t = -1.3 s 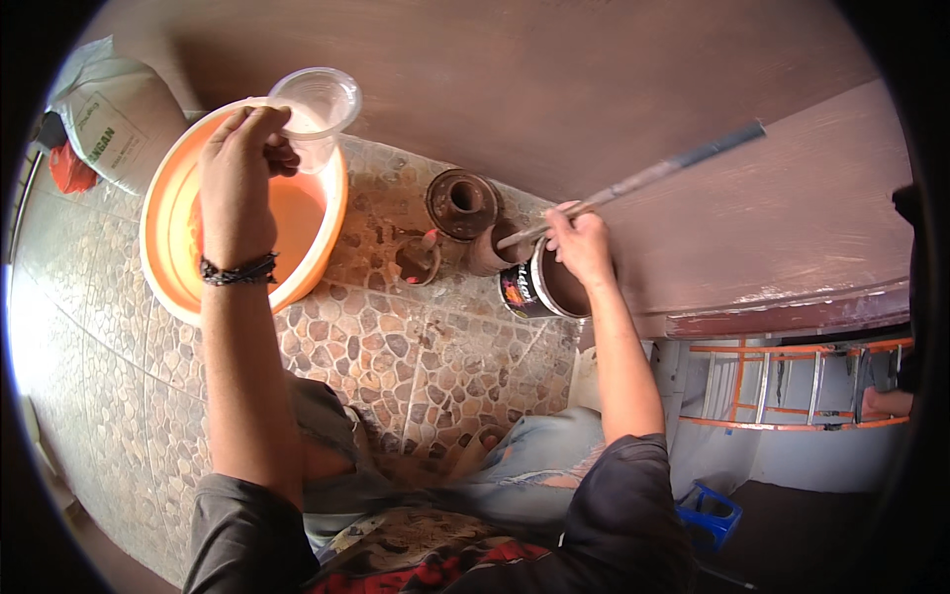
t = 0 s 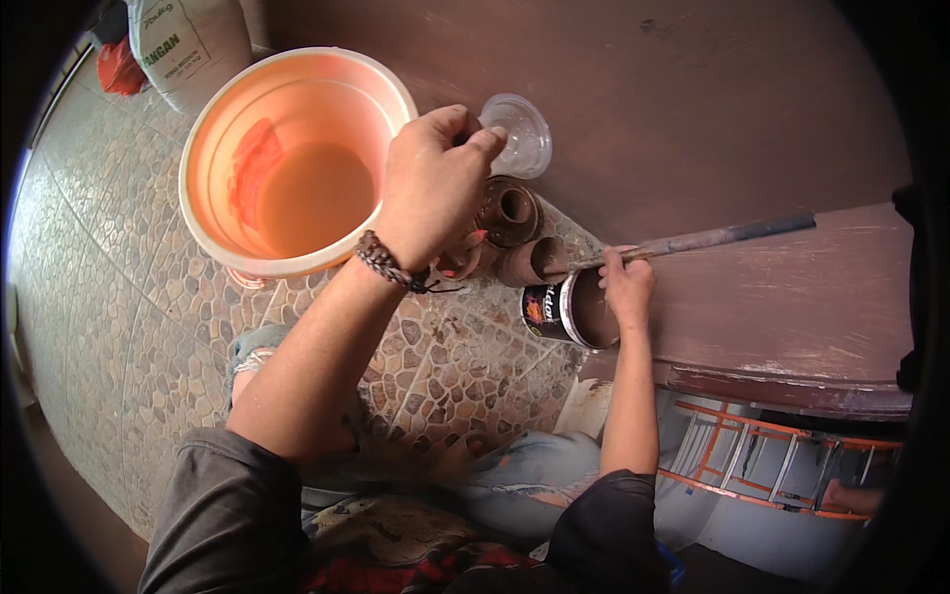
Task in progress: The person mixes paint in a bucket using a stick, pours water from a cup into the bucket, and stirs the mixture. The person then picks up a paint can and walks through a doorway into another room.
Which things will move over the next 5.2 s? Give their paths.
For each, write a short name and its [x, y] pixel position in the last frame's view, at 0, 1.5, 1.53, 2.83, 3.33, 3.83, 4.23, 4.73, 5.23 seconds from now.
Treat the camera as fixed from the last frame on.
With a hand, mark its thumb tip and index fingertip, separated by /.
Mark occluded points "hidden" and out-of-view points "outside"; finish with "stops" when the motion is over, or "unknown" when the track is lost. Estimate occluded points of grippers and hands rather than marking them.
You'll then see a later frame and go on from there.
clear plastic cup: [514, 138] [510, 129] [511, 130] [506, 124] [516, 132] [549, 196] [556, 232] [557, 222] [564, 223]
long stirring stick with dark handle: [675, 244] [672, 237] [675, 240] [740, 305] [743, 311] [740, 313] [737, 320] [726, 325] [727, 325]
left hand: [497, 133]/[487, 155] [493, 123]/[484, 150] [493, 124]/[484, 151] [484, 112]/[478, 137] [499, 120]/[491, 148] [538, 192]/[523, 200] [550, 235]/[539, 235] [558, 240]/[548, 242] [557, 250]/[553, 248]
right hand: [607, 247]/[606, 257] [604, 245]/[601, 253] [604, 245]/[600, 253] [711, 281]/[703, 285] [717, 286]/[710, 291] [711, 285]/[702, 294] [703, 288]/[689, 298] [691, 293]/[677, 304] [684, 293]/[668, 305]

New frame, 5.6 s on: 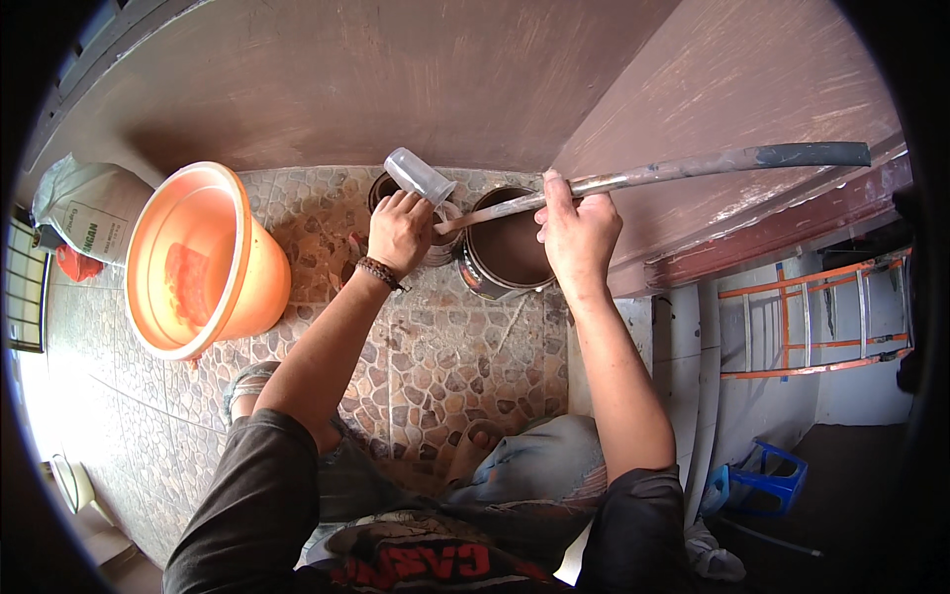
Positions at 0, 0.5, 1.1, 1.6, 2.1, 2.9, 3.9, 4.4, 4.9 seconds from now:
clear plastic cup: [420, 177] [397, 148] [264, 116] [154, 146] [153, 153] [156, 151] [180, 138] stops
long stirring stick with dark handle: [650, 174] [628, 144] [538, 94] [545, 115] [545, 121] [561, 108] [631, 126] stops
left hand: [428, 216]/[429, 210] [407, 189]/[404, 191] [251, 133]/[259, 150] [138, 166]/[152, 171] [137, 172]/[151, 176] [141, 167]/[155, 173] [163, 157]/[179, 162] stops
right hand: [551, 172]/[550, 195] [507, 169]/[518, 187] [460, 169]/[477, 177] [467, 171]/[485, 183] [462, 173]/[473, 189] [471, 158]/[485, 171] [521, 138]/[532, 162] stops

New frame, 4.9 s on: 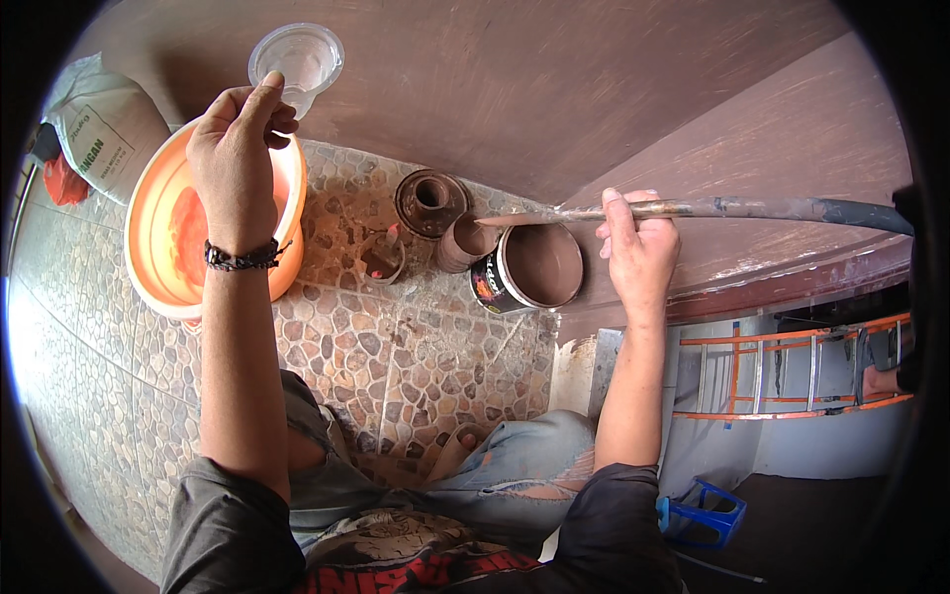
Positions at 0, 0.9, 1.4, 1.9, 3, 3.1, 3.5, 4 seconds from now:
clear plastic cup: [297, 68] [294, 68] [297, 70] [299, 69] [310, 73] [309, 73] [327, 76] [329, 78]
long stirring stick with dark handle: [695, 208] [694, 209] [691, 207] [686, 206] [706, 237] [715, 271] [711, 324] [705, 343]
left hand: [271, 80]/[282, 91] [270, 81]/[281, 92] [272, 82]/[283, 94] [274, 81]/[285, 92] [285, 83]/[292, 99] [287, 82]/[295, 101] [304, 86]/[310, 101] [308, 86]/[312, 102]
right hand: [612, 192]/[611, 212] [608, 196]/[609, 216] [603, 197]/[605, 217] [593, 198]/[595, 217] [655, 218]/[651, 233] [681, 249]/[676, 262] [674, 300]/[672, 307] [659, 319]/[661, 317]

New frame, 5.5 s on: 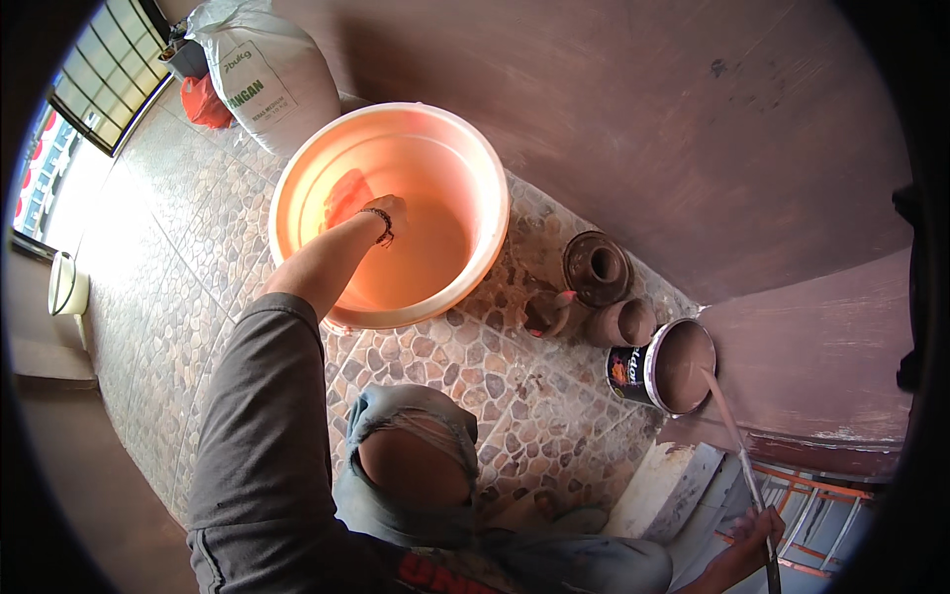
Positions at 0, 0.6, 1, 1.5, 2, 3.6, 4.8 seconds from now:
clear plastic cup: hidden [420, 208] [506, 155] [739, 304] [719, 336] [736, 354] [743, 364]
long stirring stick with dark handle: [745, 463] [758, 468] [779, 490] [814, 459] [810, 450] stops
left hand: [395, 235]/[391, 233] [403, 198]/[397, 205] [487, 125]/[480, 137] [744, 282]/[733, 287] [726, 326]/[716, 325] [736, 345]/[731, 340] [748, 353]/[742, 347]
right hand: [768, 512]/[769, 508] [779, 501]/[777, 496] [776, 462]/[772, 458] [798, 422]/[779, 430] [792, 418]/[775, 423] stops

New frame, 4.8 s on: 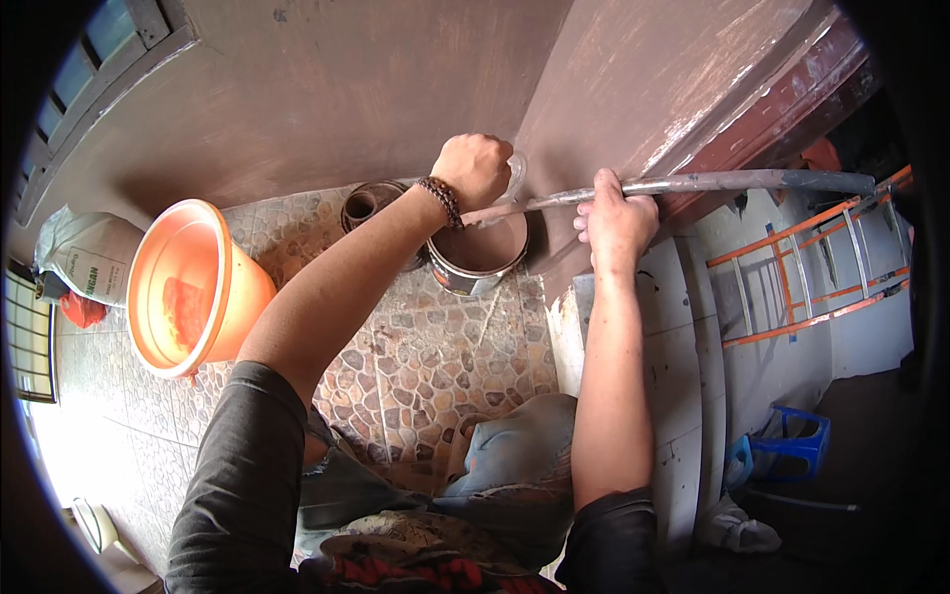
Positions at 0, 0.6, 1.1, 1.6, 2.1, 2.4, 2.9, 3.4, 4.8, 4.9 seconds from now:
clear plastic cup: [508, 178] [510, 173] [510, 171] [500, 160] [488, 133] [467, 132] [278, 140] [192, 307] [224, 303] [224, 303]
long stirring stick with dark handle: [665, 184] [667, 187] [668, 183] [672, 176] [672, 161] [663, 150] [630, 162] [632, 183] [595, 257] [595, 256]
brown paint-coated cup: [361, 206] [361, 206] [361, 206] [361, 206] [361, 206] [361, 206] [361, 206] [361, 206] [385, 219] [381, 210]
left hand: [500, 166]/[492, 167] [497, 170]/[494, 170] [495, 168]/[492, 168] [501, 174]/[499, 172] [499, 185]/[496, 174] [475, 188]/[474, 176] [260, 146]/[259, 159] [184, 307]/[183, 316] [351, 222]/[346, 229] [352, 224]/[348, 232]
right hand: [604, 172]/[592, 198] [609, 172]/[600, 196] [602, 171]/[597, 189] [596, 168]/[592, 189] [586, 165]/[581, 194] [575, 160]/[573, 188] [571, 160]/[577, 176] [610, 162]/[613, 176] [656, 228]/[653, 263] [656, 227]/[653, 262]

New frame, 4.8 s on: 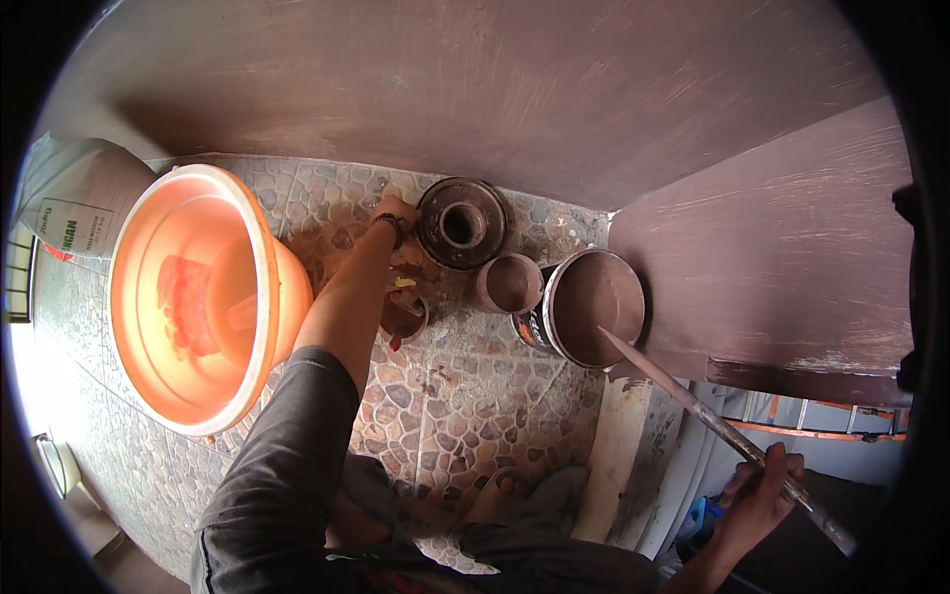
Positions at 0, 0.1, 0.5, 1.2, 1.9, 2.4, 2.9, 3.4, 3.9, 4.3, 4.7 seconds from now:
long stirring stick with dark handle: [730, 435] [731, 436] [737, 438] [756, 481] [806, 464] [815, 451] [811, 483] [811, 482] [810, 461] [808, 453] [805, 446]
round paint-stained bucket lid: [460, 224] [459, 223] [444, 213] [430, 203] [506, 205] [567, 269] [584, 294] [588, 299] [589, 302] stops
brown paint-coated cup: [462, 224] [458, 211] [466, 216] [460, 196] [576, 219] [638, 295] [659, 319] [666, 319] [681, 331] [688, 334] [698, 338]
left hand: [416, 213]/[406, 217] [416, 214]/[407, 220] [399, 209]/[395, 216] [381, 211]/[369, 216] [443, 189]/[446, 204] [513, 254]/[504, 264] [529, 303]/[527, 302] [542, 318]/[538, 318] [538, 316]/[533, 326] [544, 313]/[535, 315] [549, 317]/[540, 324]
right hand: [787, 447]/[769, 467] [787, 447]/[770, 468] [789, 447]/[773, 465] [791, 486]/[775, 497] [795, 423]/[779, 439] [779, 417]/[767, 432] [812, 446]/[796, 469] [809, 444]/[793, 466] [793, 425]/[780, 447] [790, 416]/[779, 439] [790, 411]/[778, 433]

